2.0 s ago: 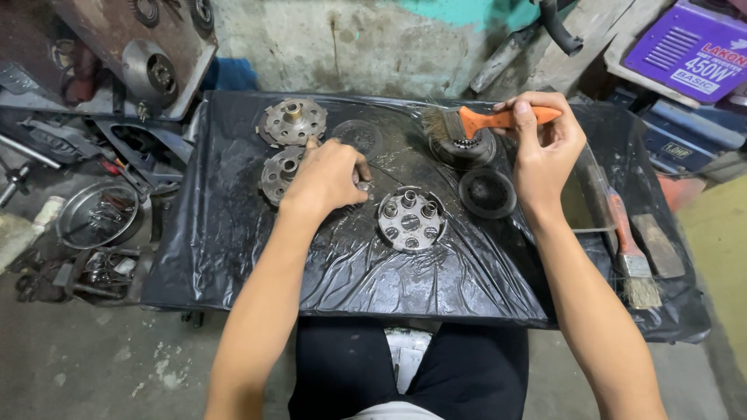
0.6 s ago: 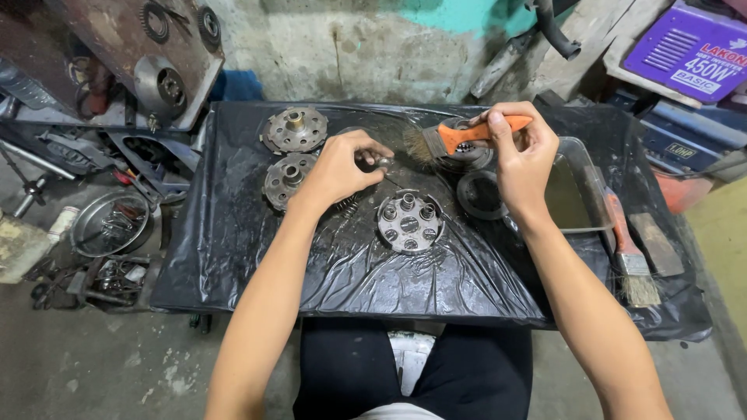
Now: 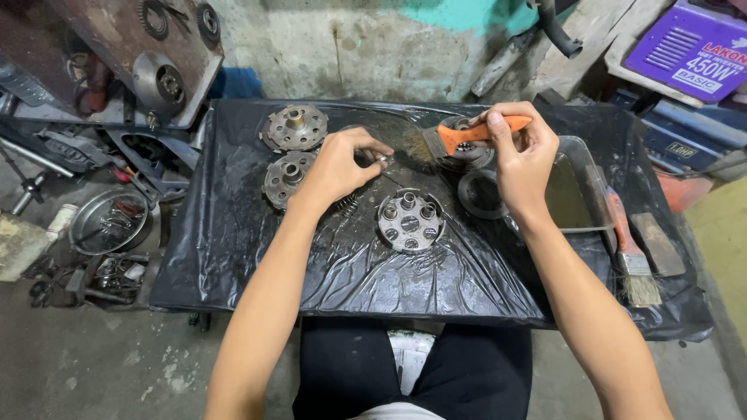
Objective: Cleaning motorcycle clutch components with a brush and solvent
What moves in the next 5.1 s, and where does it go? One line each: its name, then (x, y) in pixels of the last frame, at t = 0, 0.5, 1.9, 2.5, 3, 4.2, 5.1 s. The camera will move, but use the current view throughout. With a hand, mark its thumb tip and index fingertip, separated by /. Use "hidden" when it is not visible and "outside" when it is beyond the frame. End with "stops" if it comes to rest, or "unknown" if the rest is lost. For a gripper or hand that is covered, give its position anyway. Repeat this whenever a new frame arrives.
small metal clutch part: (382, 162) (381, 165) (389, 136) (390, 133) (391, 137) (390, 133) (391, 140)
left hand: (383, 169)/(392, 154) (383, 173)/(395, 143) (398, 139)/(384, 117) (402, 141)/(390, 118) (393, 136)/(391, 123) (391, 131)/(390, 122) (397, 145)/(400, 127)
right hand: (495, 110)/(490, 115) (494, 113)/(489, 118) (505, 104)/(495, 110) (511, 103)/(500, 109) (501, 108)/(491, 113) (502, 105)/(494, 111) (489, 111)/(479, 116)

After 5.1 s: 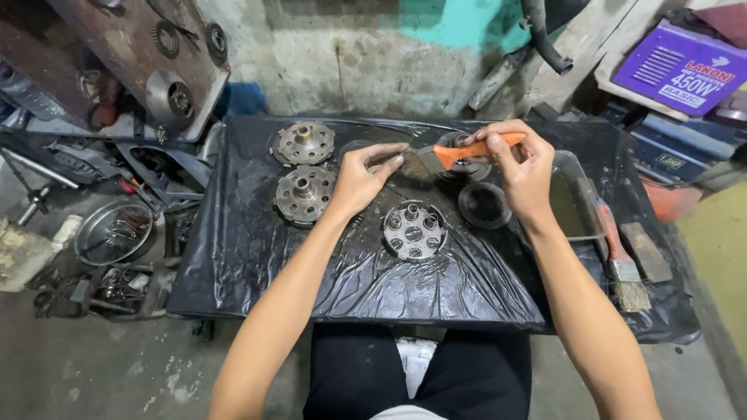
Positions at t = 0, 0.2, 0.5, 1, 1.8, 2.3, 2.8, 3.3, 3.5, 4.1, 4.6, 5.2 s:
wide orange-handled paintbrush: (460, 153) (455, 146) (468, 131) (476, 124) (533, 136) (674, 246) (637, 265) (614, 267) stops
narrow orange and gray paintbrush: (619, 254) (619, 254) (619, 254) (619, 254) (619, 254) (619, 254) (619, 254) (619, 254) (617, 273) (630, 254) (533, 159) (467, 149)
right hand: (490, 131)/(481, 135) (491, 134)/(484, 137) (493, 135)/(485, 140) (495, 133)/(489, 140) (541, 143)/(529, 144) (677, 188)/(688, 170) (615, 213)/(611, 201) (610, 245)/(630, 254) (602, 215)/(634, 249) (626, 230)/(649, 259) (534, 142)/(532, 141) (483, 131)/(490, 121)

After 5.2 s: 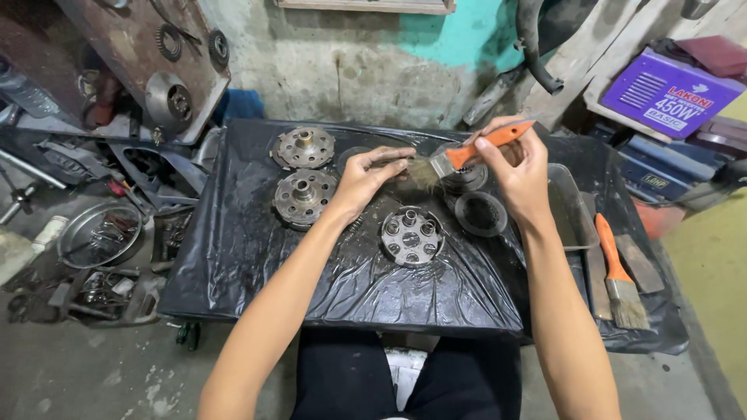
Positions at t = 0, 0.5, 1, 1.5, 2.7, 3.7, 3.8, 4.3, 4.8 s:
narrow orange and gray paintbrush: (469, 150) (470, 148) (477, 152) (485, 152) (476, 148) stops
left hand: (406, 163)/(410, 149) (407, 165)/(407, 152) (411, 168)/(413, 154) (416, 170)/(415, 151) (408, 171)/(399, 118) stops
right hand: (481, 138)/(487, 129) (477, 136)/(481, 133) (482, 142)/(487, 139) (489, 143)/(492, 139) (485, 138)/(490, 136) (490, 140)/(496, 138) (491, 137)/(495, 135) (493, 136)/(500, 134) (501, 136)/(504, 134)

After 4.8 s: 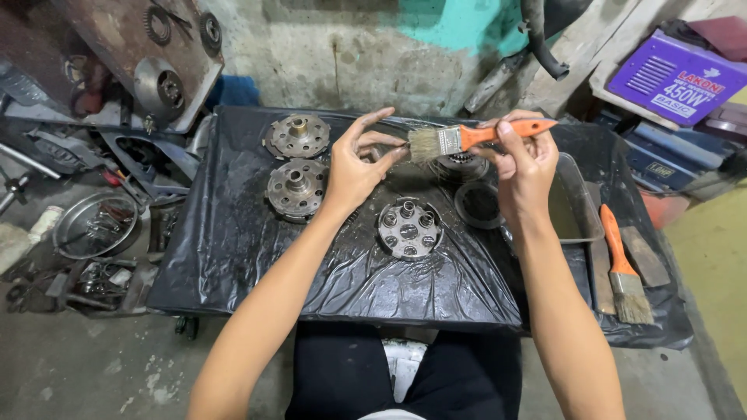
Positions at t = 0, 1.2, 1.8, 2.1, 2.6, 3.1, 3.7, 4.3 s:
narrow orange and gray paintbrush: (480, 136) (471, 140) (473, 134) (473, 135) (455, 141) (455, 137) (447, 145) (458, 136)
small metal clutch part: (405, 146) (394, 135) (399, 139) (399, 138) (404, 155) (403, 153) (404, 161) (408, 152)
left hand: (405, 152)/(390, 108) (394, 138)/(382, 116) (404, 148)/(392, 123) (401, 145)/(391, 125) (412, 158)/(407, 136) (413, 159)/(406, 133) (411, 168)/(407, 151) (410, 160)/(402, 115)
right hand: (503, 123)/(506, 121) (482, 130)/(489, 126) (487, 128)/(493, 123) (486, 129)/(493, 124) (468, 140)/(476, 137) (462, 138)/(467, 135) (452, 147)/(459, 143) (461, 138)/(464, 135)

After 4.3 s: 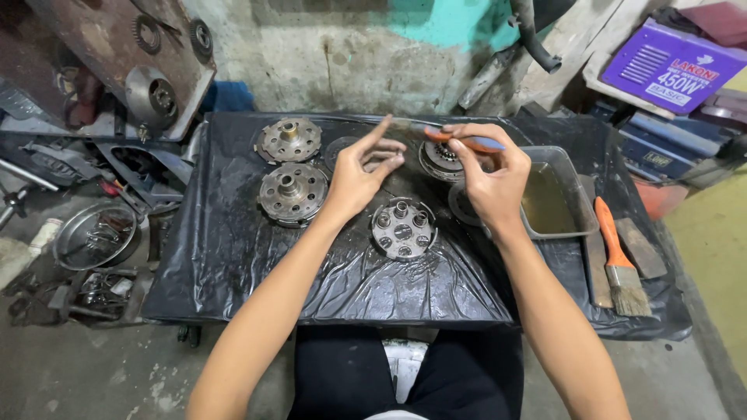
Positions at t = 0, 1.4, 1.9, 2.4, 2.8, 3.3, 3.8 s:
narrow orange and gray paintbrush: (446, 135) (446, 139) (445, 144) (424, 152) (397, 174) (428, 149) (448, 137)
small metal clutch part: (399, 153) (383, 139) (379, 136) (376, 136) (380, 139) (374, 135) (385, 140)
left hand: (401, 160)/(391, 116) (382, 145)/(372, 119) (380, 139)/(371, 121) (375, 138)/(363, 121) (379, 140)/(366, 121) (374, 137)/(358, 118) (386, 143)/(375, 123)
right hand: (449, 137)/(451, 134) (455, 137)/(459, 134) (454, 138)/(460, 135) (426, 152)/(429, 146) (394, 178)/(396, 173) (433, 147)/(434, 141) (461, 131)/(467, 128)

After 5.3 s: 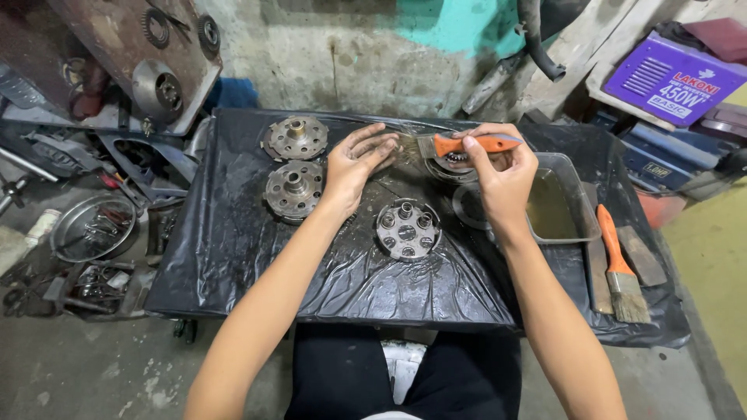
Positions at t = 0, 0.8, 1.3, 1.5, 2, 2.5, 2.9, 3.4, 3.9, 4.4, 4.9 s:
right hand: (468, 137)/(472, 134) (458, 142)/(464, 139) (463, 139)/(470, 136) (474, 136)/(477, 136) (479, 133)/(482, 130) (476, 136)/(479, 133) (477, 133)/(482, 130) (472, 137)/(476, 133) (466, 141)/(471, 137) (458, 144)/(462, 143) (453, 147)/(457, 147)

